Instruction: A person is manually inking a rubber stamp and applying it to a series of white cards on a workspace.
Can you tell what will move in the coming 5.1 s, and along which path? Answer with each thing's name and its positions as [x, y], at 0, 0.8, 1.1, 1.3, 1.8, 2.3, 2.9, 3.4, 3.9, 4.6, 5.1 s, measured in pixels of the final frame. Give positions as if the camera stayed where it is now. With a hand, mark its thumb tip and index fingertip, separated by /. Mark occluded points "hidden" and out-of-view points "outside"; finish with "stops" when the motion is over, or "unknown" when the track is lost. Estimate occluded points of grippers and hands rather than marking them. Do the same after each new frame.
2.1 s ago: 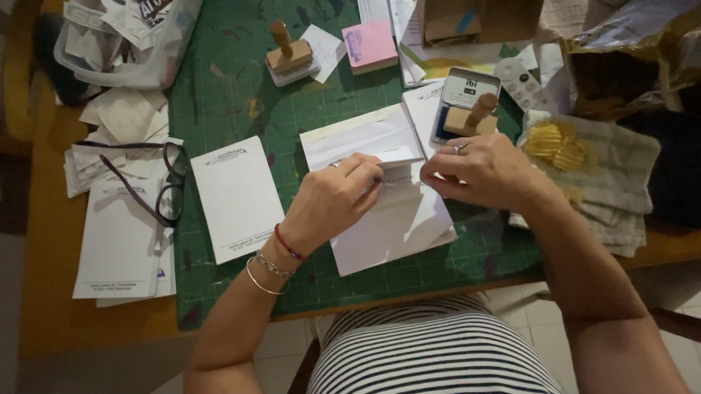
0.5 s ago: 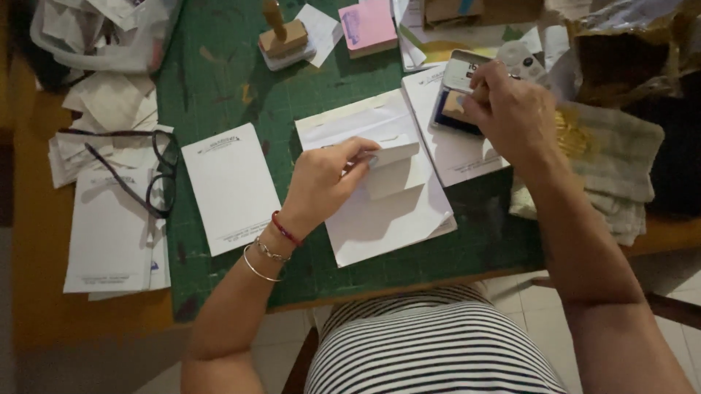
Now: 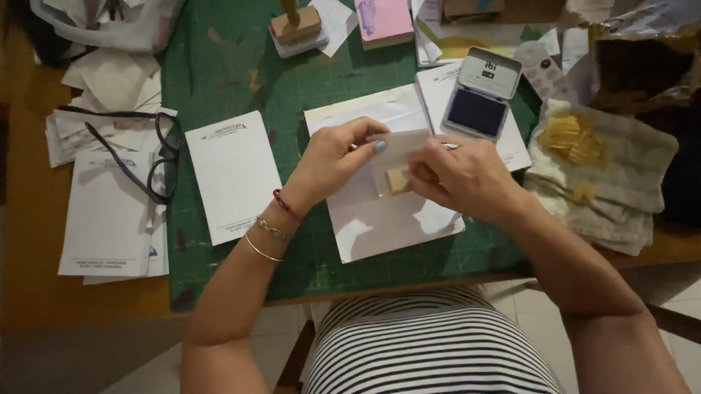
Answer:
wooden-handled rubber stamp: [403, 178] [392, 179] [393, 180] [443, 161] [486, 97] [477, 104] stops
stack of small white cards: [396, 154] [395, 151] [398, 150] [400, 161] [410, 163] [409, 161] [409, 161] [410, 161] [411, 162] [411, 163] [404, 162]
left hand: [382, 144]/[390, 130] [383, 146]/[390, 128] [382, 151]/[390, 131] [379, 152]/[389, 135] [393, 166]/[400, 163] [396, 175]/[394, 172] [399, 192]/[399, 159] [399, 188]/[400, 157] [393, 175]/[401, 161] [387, 162]/[404, 154] [385, 160]/[396, 129]
right hand: [410, 173]/[414, 162] [392, 177]/[403, 168] [397, 176]/[406, 162] [447, 151]/[454, 136] [494, 90]/[513, 78] [481, 95]/[495, 85] [480, 98]/[494, 86] [480, 100]/[495, 87] [479, 99]/[493, 87] [477, 96]/[493, 86] [487, 93]/[500, 77]

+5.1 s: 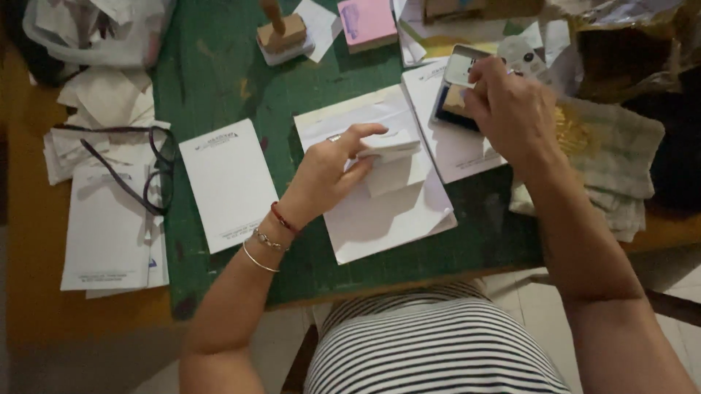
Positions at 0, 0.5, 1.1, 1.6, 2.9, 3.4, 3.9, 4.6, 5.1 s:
wooden-handled rubber stamp: [461, 100] [386, 177] [381, 181] [386, 181] [459, 101] [462, 99] [461, 97] [465, 104] [382, 175]
left hand: [374, 161]/[382, 130] [372, 146]/[380, 115] [374, 148]/[380, 119] [375, 157]/[382, 128] [386, 197]/[388, 160] [383, 188]/[389, 154] [371, 167]/[390, 158] [367, 159]/[386, 151] [366, 153]/[388, 140]
right hand: [470, 90]/[482, 74] [396, 173]/[398, 159] [382, 176]/[394, 166] [395, 175]/[405, 172] [465, 91]/[480, 77] [466, 91]/[479, 79] [470, 90]/[485, 75] [480, 88]/[488, 86] [390, 174]/[391, 156]

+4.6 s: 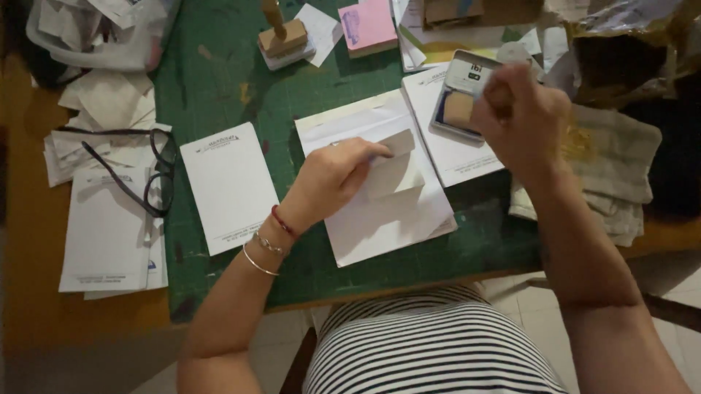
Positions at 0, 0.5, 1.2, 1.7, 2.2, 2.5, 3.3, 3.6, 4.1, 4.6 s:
wooden-handled rubber stamp: [468, 108] [383, 177] [379, 181] [469, 108] [464, 104] stops
stack of small white cards: [392, 165] [388, 153] [386, 151] [393, 167] [399, 165] stops
left hand: [369, 161]/[388, 153] [368, 155]/[390, 143] [367, 161]/[388, 146] [373, 166]/[386, 164] [380, 169]/[392, 163] [380, 175]/[390, 169] [386, 187]/[393, 159] [385, 186]/[395, 159] [387, 190]/[394, 159] [384, 185]/[395, 160]
right hand: [483, 93]/[491, 90] [391, 177]/[393, 159] [386, 176]/[392, 163] [488, 93]/[501, 93] [467, 97]/[482, 87] stops

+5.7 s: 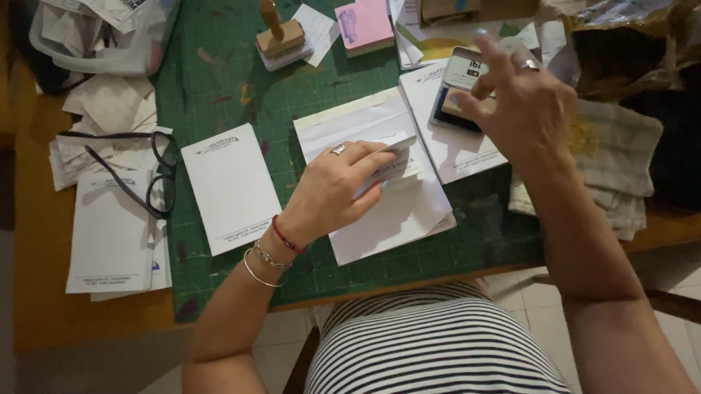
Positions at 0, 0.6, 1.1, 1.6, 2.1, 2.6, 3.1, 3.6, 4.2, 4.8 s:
wooden-handled rubber stamp: [463, 102] [471, 99] [471, 99] [471, 99] [462, 96] [459, 98] [382, 177] [380, 181] [469, 98] [459, 102]
stack of small white cards: [398, 162] [397, 162] [396, 161] [396, 164] [391, 170] [391, 165] [384, 154] [383, 155] [392, 163] [394, 162]
left hand: [381, 183]/[392, 157] [383, 184]/[395, 160] [382, 182]/[393, 158] [373, 170]/[392, 157] [370, 163]/[391, 131] [366, 160]/[385, 138] [370, 150]/[383, 126] [371, 151]/[384, 126] [372, 156]/[382, 152] [389, 186]/[390, 152]
right hand: [458, 95]/[482, 40] [425, 167]/[430, 156] [422, 175]/[414, 166] [444, 129]/[443, 121] [467, 90]/[480, 77] [469, 85]/[481, 79] [390, 172]/[394, 157] [385, 176]/[398, 167] [480, 83]/[496, 72] [464, 96]/[477, 83]

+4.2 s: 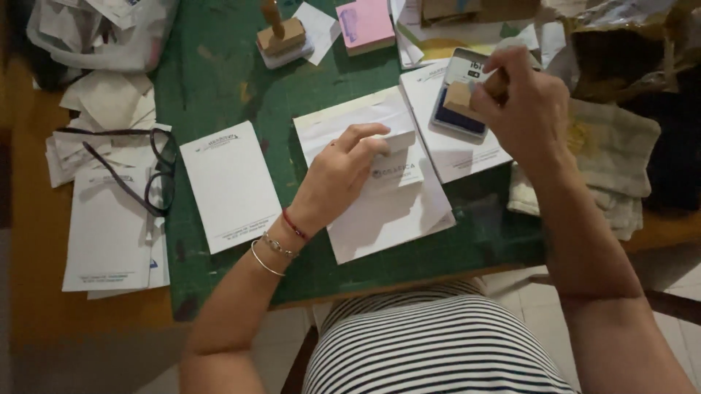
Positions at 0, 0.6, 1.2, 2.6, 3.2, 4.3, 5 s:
wooden-handled rubber stamp: [470, 97] [459, 101] [458, 102] [462, 97] [379, 175] [466, 99] [466, 100]
left hand: [373, 154]/[383, 151] [390, 184]/[391, 151] [389, 188]/[392, 153] [369, 151]/[389, 135] [362, 145]/[385, 126] [370, 158]/[387, 152] [392, 186]/[392, 152]
right hand: [480, 82]/[496, 71] [464, 95]/[477, 82] [466, 95]/[478, 84] [473, 88]/[484, 81] [385, 173]/[391, 157] [481, 86]/[497, 79] [473, 88]/[487, 77]

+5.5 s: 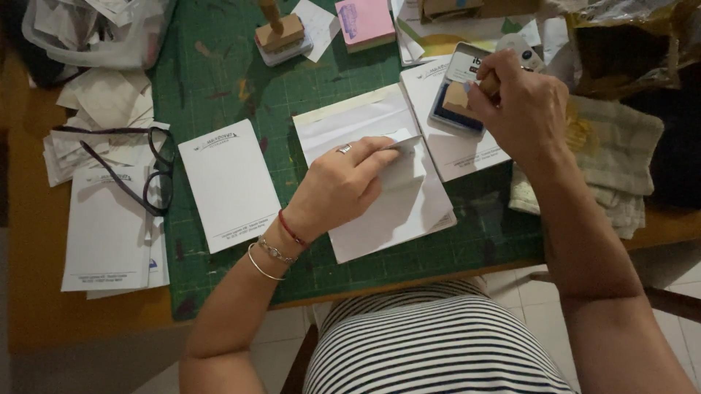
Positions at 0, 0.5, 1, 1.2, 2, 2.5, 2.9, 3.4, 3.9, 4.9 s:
wooden-handled rubber stamp: [468, 96] [458, 97] [469, 98] [405, 169] [380, 178] [444, 149] [470, 98] [464, 97] [465, 96] [478, 96]
stack of small white cards: [398, 160] [393, 159] [386, 157] [386, 157] [383, 151] [392, 158] [397, 161] [393, 161] [395, 156] [402, 158]
left hand: [378, 171]/[394, 154] [372, 156]/[391, 144] [370, 147]/[370, 100] [374, 148]/[386, 99] [374, 151]/[391, 109] [373, 149]/[389, 134] [377, 161]/[389, 156] [370, 163]/[385, 151] [391, 184]/[389, 149] [376, 163]/[398, 155]
right hand: [473, 85]/[489, 72] [464, 89]/[478, 77] [491, 78]/[501, 77] [417, 155]/[425, 146] [383, 174]/[398, 164] [457, 131]/[461, 120] [488, 79]/[496, 77] [470, 84]/[487, 71] [466, 89]/[483, 72] [619, 134]/[618, 113]

